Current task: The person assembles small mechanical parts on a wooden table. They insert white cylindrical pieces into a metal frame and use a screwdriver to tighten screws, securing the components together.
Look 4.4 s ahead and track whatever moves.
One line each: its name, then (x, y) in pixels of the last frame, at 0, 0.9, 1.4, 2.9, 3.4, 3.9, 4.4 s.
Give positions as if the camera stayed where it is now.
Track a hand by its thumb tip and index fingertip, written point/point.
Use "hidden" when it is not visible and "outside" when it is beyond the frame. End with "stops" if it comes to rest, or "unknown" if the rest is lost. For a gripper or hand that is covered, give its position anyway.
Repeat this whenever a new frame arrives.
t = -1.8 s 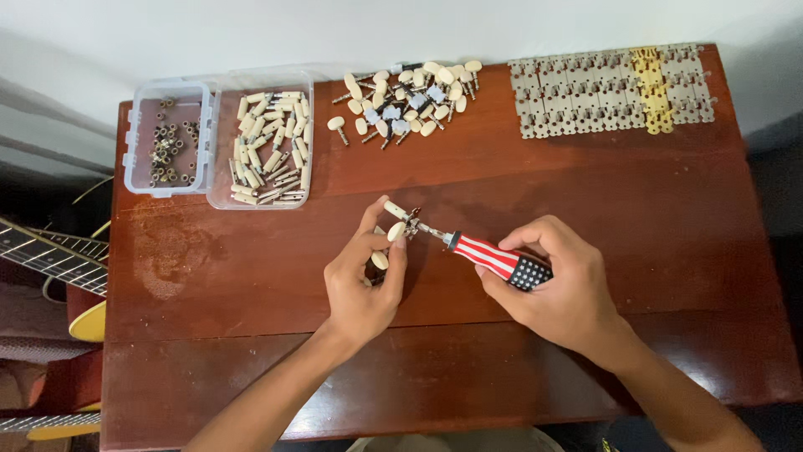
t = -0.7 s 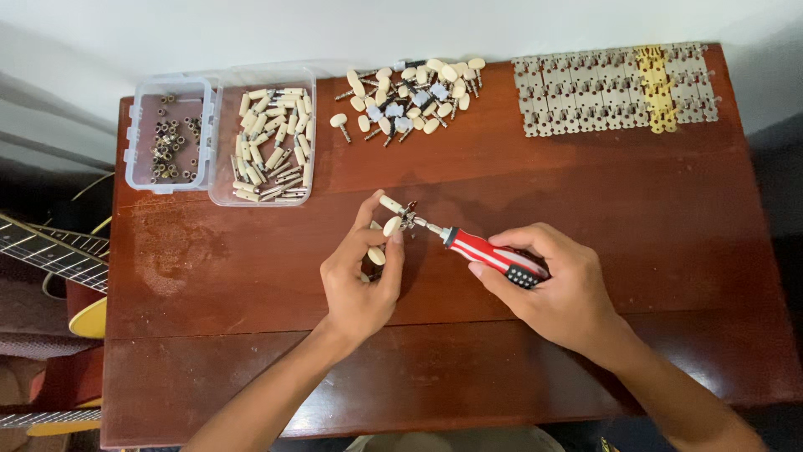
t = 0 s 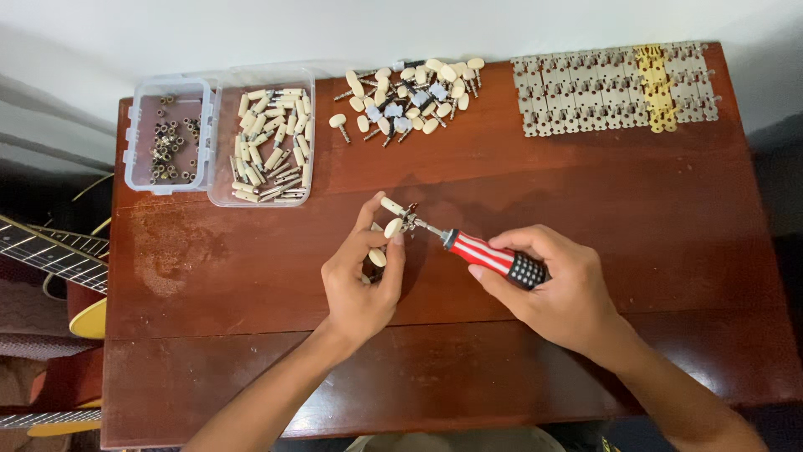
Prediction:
right hand: (478, 270)/(496, 247) (483, 265)/(487, 240) (483, 267)/(505, 243) (483, 263)/(484, 242) (492, 264)/(487, 254) (483, 289)/(502, 247) (484, 268)/(490, 242)

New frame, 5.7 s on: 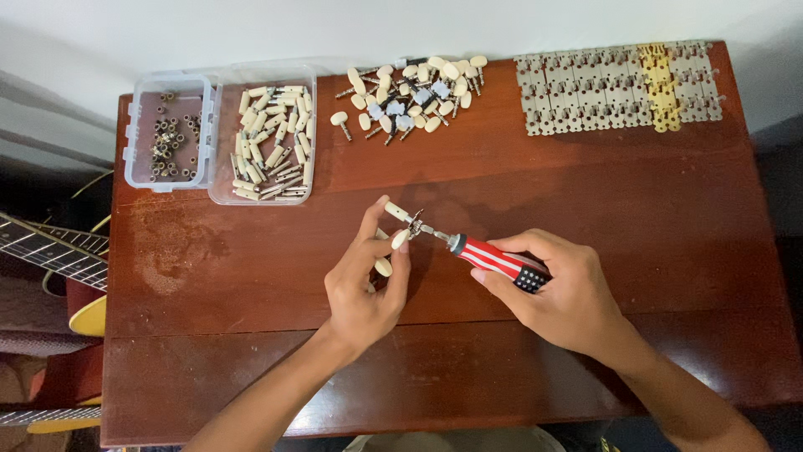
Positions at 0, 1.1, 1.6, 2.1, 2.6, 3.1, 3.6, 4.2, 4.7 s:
right hand: (482, 275)/(493, 248) (479, 272)/(487, 249) (480, 283)/(496, 246) (480, 270)/(492, 247) (478, 280)/(501, 243) (480, 271)/(487, 250) (480, 286)/(485, 250) (481, 273)/(488, 250) (484, 271)/(482, 263)

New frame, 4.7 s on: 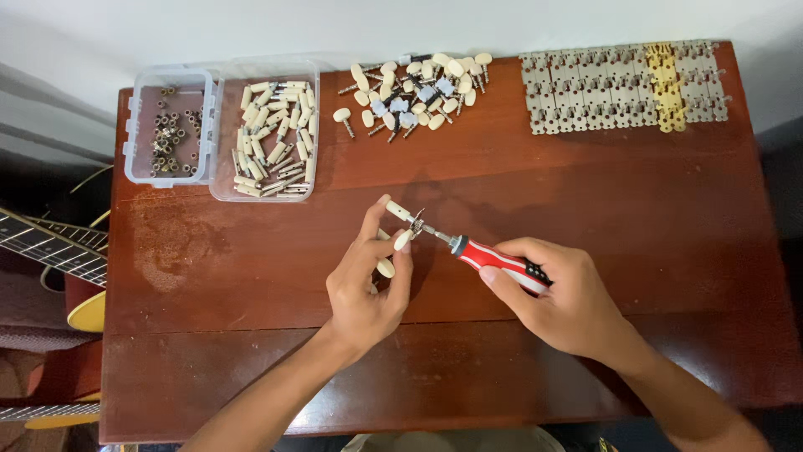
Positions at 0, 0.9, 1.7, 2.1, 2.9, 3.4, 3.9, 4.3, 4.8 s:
guitar tuner assembly with cream pegs: (400, 242) (399, 241) (401, 247) (401, 247) (405, 244) (404, 245) (401, 247) (398, 250) (387, 233)
American flag pattern screwdriver: (492, 260) (491, 255) (490, 267) (492, 269) (487, 260) (491, 263) (485, 275) (484, 282) (497, 261)
right hand: (488, 270)/(486, 262) (492, 265)/(487, 247) (500, 261)/(493, 292) (493, 250)/(490, 294) (485, 259)/(488, 241) (481, 274)/(481, 254) (484, 259)/(471, 288) (487, 258)/(463, 293) (496, 289)/(482, 264)

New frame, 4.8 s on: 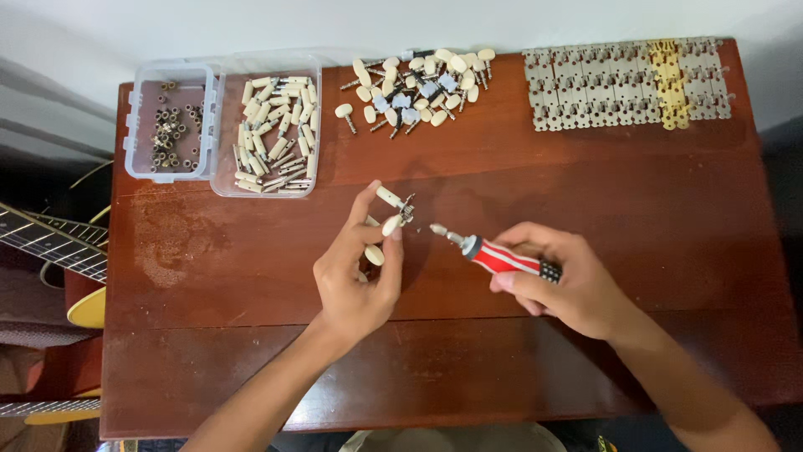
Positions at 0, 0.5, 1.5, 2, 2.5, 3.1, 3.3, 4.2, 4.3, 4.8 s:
guitar tuner assembly with cream pegs: (389, 229) (396, 234) (397, 234) (401, 239) (398, 242) (401, 243) (401, 243) (401, 245) (401, 246) (390, 225)
American flag pattern screwdriver: (499, 257) (506, 253) (496, 254) (482, 261) (492, 269) (495, 264) (493, 263) (490, 261) (492, 261) (498, 240)
left hand: (392, 233)/(401, 244) (398, 239)/(403, 249) (399, 239)/(405, 247) (403, 242)/(405, 253) (400, 241)/(406, 256) (400, 244)/(408, 250) (398, 243)/(406, 249) (398, 246)/(405, 252) (398, 246)/(406, 252) (389, 227)/(395, 227)
right hand: (498, 286)/(484, 260) (496, 274)/(496, 237) (491, 255)/(504, 245) (484, 264)/(485, 262) (481, 273)/(496, 266) (487, 272)/(504, 258) (488, 272)/(503, 258) (488, 263)/(489, 263) (488, 264)/(489, 259) (498, 253)/(501, 224)

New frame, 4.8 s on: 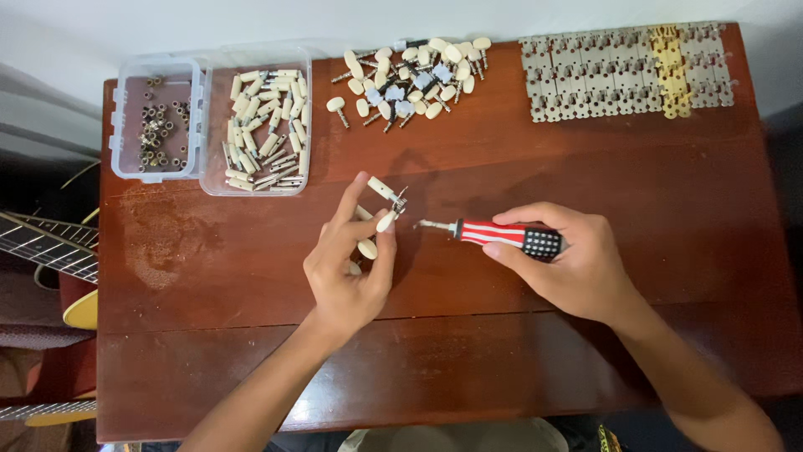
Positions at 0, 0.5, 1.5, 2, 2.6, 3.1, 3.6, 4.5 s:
guitar tuner assembly with cream pegs: (383, 222) (391, 228) (390, 238) (389, 239) (406, 252) (389, 229) (370, 200) (157, 328)
American flag pattern screwdriver: (494, 235) (472, 254) (469, 255) (468, 254) (468, 253) (467, 257) stops
left hand: (382, 224)/(388, 224) (389, 229)/(395, 227) (395, 235)/(397, 235) (392, 235)/(397, 235) (399, 250)/(405, 250) (393, 232)/(397, 239) (374, 209)/(369, 216) (168, 327)/(164, 324)
right hand: (495, 248)/(497, 218) (473, 261)/(471, 243) (470, 264)/(467, 244) (470, 266)/(467, 245) (471, 264)/(467, 244) (472, 267)/(465, 248) stops

